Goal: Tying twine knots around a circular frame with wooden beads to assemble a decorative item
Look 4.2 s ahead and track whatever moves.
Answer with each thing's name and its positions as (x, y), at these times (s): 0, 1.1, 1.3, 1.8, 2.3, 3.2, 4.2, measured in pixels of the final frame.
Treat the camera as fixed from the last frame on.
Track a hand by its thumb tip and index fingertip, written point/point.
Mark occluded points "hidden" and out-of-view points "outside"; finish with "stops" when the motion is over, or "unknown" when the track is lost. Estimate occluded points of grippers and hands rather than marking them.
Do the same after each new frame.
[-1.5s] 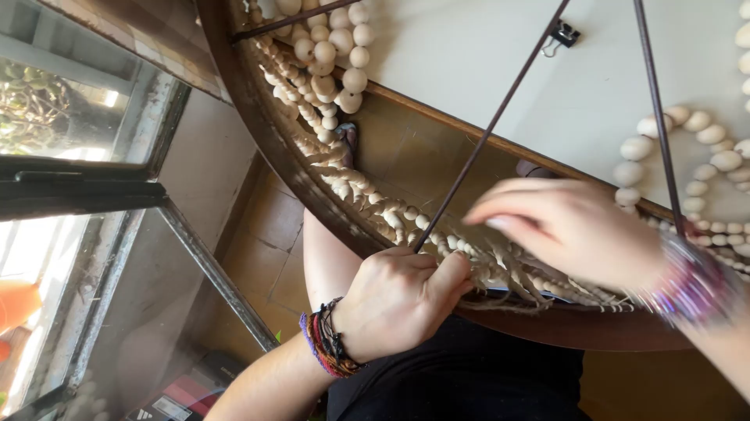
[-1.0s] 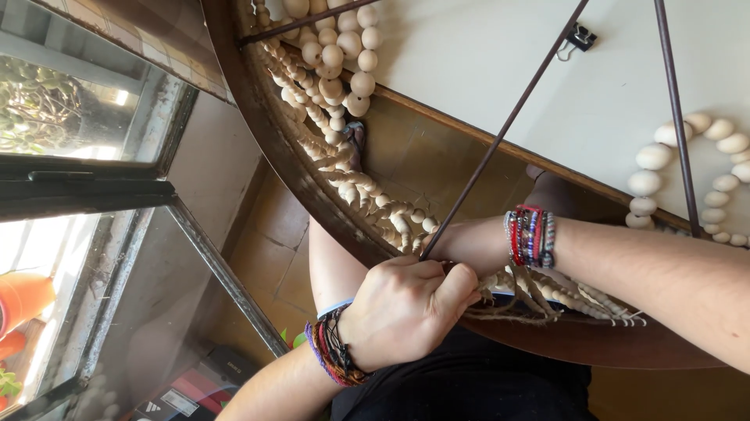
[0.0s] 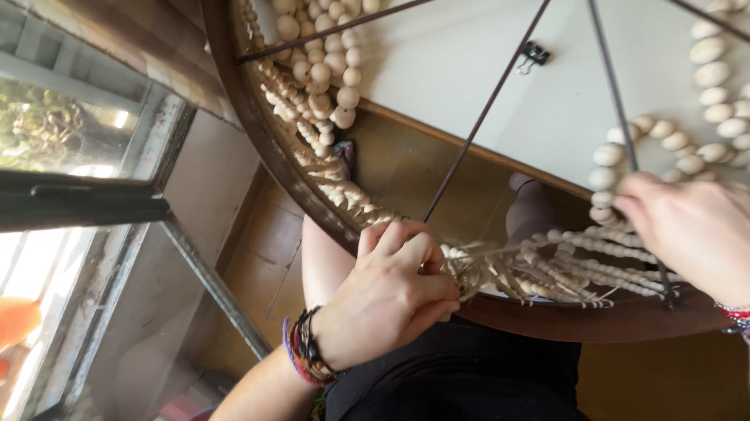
jute twine threaded on a needle: (504, 249) (492, 255) (491, 246) (514, 232) (461, 257) (500, 241) (449, 211)
left hand: (460, 301)/(449, 295) (471, 302)/(458, 296) (470, 302)/(459, 295) (468, 299)/(457, 293) (464, 287)/(459, 280) (451, 270)/(445, 274) (430, 291)/(443, 285)
right hand: (620, 197)/(630, 198) (549, 250)/(522, 200) (540, 247)/(519, 227) (621, 198)/(635, 216) (445, 236)/(426, 227) (524, 145)/(513, 157) (438, 246)/(444, 260)

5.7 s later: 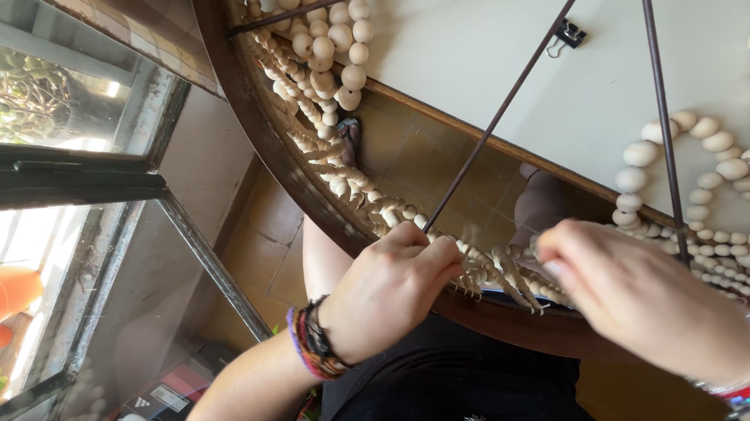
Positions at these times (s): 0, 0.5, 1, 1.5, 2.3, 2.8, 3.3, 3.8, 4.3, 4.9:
jute twine threaded on a needle: (486, 260) (464, 236) (465, 242) (483, 303) (486, 305) (495, 278) (520, 318) (502, 302) (517, 320) (515, 326)
left hand: (464, 267)/(446, 268) (445, 266)/(445, 270) (454, 275)/(439, 277) (455, 300)/(438, 309) (457, 303)/(436, 309) (485, 304)/(482, 308) (486, 326)/(474, 324) (483, 326)/(474, 323) (486, 327)/(478, 322) (481, 314)/(479, 314)
right hand: (554, 274)/(549, 262) (478, 319)/(441, 288) (477, 306)/(470, 305) (447, 266)/(421, 275) (441, 269)/(439, 274) (513, 201)/(502, 208) (518, 274)/(499, 241) (506, 279)/(478, 231) (474, 281)/(470, 274) (509, 250)/(465, 197)

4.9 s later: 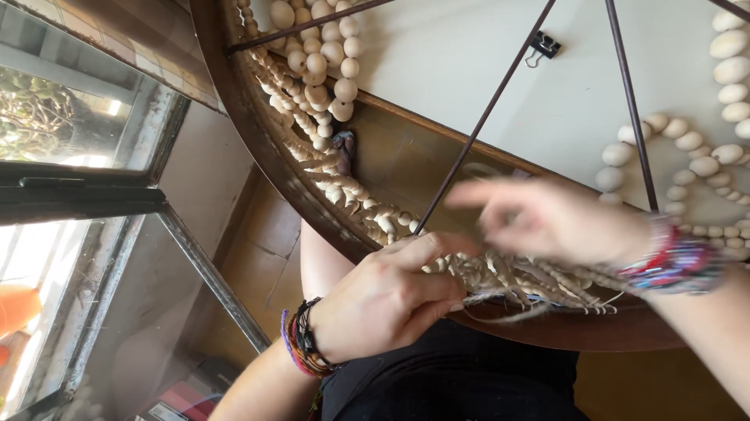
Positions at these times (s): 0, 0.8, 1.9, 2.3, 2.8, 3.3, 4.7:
jute twine threaded on a needle: (498, 313) (485, 285) (452, 182) (450, 195) (479, 186) (486, 184) (476, 228)
left hand: (464, 300)/(463, 302) (455, 292)/(455, 280) (445, 296)/(449, 289) (442, 311)/(450, 299) (448, 310)/(450, 303) (457, 276)/(437, 274) (470, 263)/(448, 246)
right hand: (493, 245)/(450, 197) (447, 254)/(436, 264) (465, 255)/(461, 256) (490, 214)/(482, 230) (536, 142)/(505, 155) (538, 139)/(515, 149) (590, 266)/(576, 250)

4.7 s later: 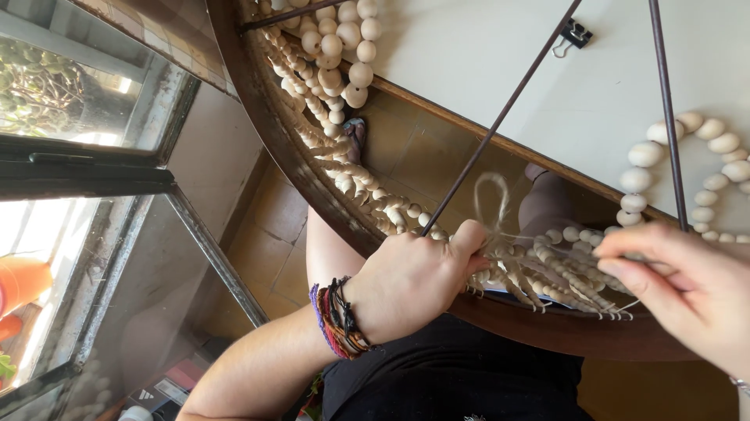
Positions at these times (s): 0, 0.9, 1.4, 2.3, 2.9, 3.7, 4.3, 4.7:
jute twine threaded on a needle: (495, 222) (475, 214) (468, 223) (495, 302) (499, 303) (507, 268) (497, 293) (510, 284)
left hand: (486, 259)/(464, 239) (454, 253)/(440, 264) (462, 278)/(452, 282) (464, 280)/(449, 283) (464, 281)/(447, 286) (486, 307)/(485, 307) (494, 306)/(492, 295) (497, 310)/(482, 302)
right hand: (615, 267)/(601, 251) (476, 303)/(468, 294) (490, 309)/(483, 308) (442, 262)/(429, 271) (466, 264)/(453, 266) (533, 200)/(527, 216) (522, 296)/(516, 273) (507, 302)/(509, 267)

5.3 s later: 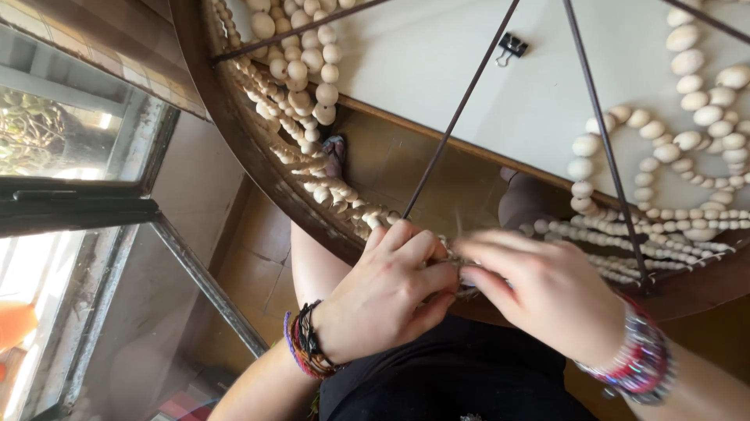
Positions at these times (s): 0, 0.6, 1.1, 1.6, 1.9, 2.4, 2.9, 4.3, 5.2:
jute twine threaded on a needle: (457, 251) (479, 294) (459, 219) (472, 199) (463, 285) (456, 216) (442, 219) (473, 167) (431, 228)
left hand: (458, 291)/(452, 285) (439, 286)/(441, 283) (441, 267)/(441, 268) (451, 275)/(454, 275) (441, 263)/(444, 262) (438, 264)/(441, 268) (430, 268)/(439, 260) (437, 273)/(415, 270) (430, 245)/(409, 259)
right hand: (467, 272)/(456, 243) (450, 266)/(443, 267) (484, 176)/(484, 182) (563, 86)/(533, 84) (429, 245)/(425, 255) (454, 225)/(439, 221) (431, 217)/(431, 235) (551, 174)/(526, 151) (452, 287)/(457, 286)

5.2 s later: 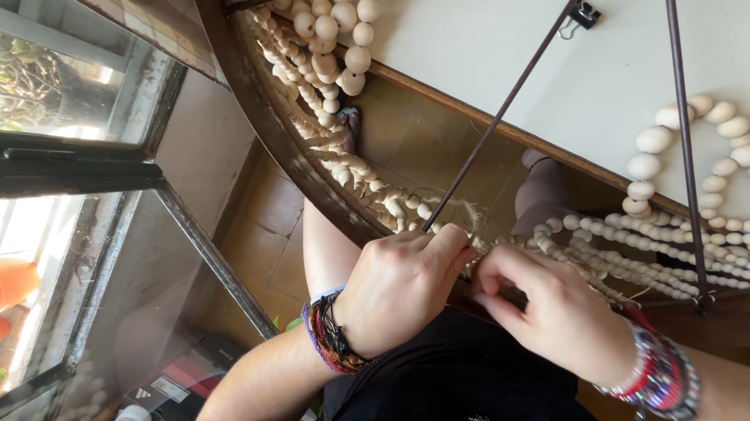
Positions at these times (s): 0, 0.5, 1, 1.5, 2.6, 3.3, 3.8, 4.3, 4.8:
jute twine threaded on a needle: (469, 228) (511, 299) (513, 298) (487, 234) (506, 275) (545, 230) (581, 288) (518, 284) (496, 259)
left hand: (469, 249)/(443, 263) (480, 285)/(456, 283) (478, 278)/(451, 286) (496, 277)/(486, 273) (506, 309)/(495, 295) (501, 325)/(499, 311) (505, 318)/(497, 311) (506, 325)/(493, 315) (497, 310)/(488, 306)
right hand: (484, 293)/(491, 294) (476, 227)/(455, 230) (440, 259)/(440, 268) (508, 187)/(494, 192) (508, 302)/(492, 298) (660, 147)/(604, 158) (636, 227)/(647, 274) (535, 275)/(512, 220) (518, 258)/(470, 225)

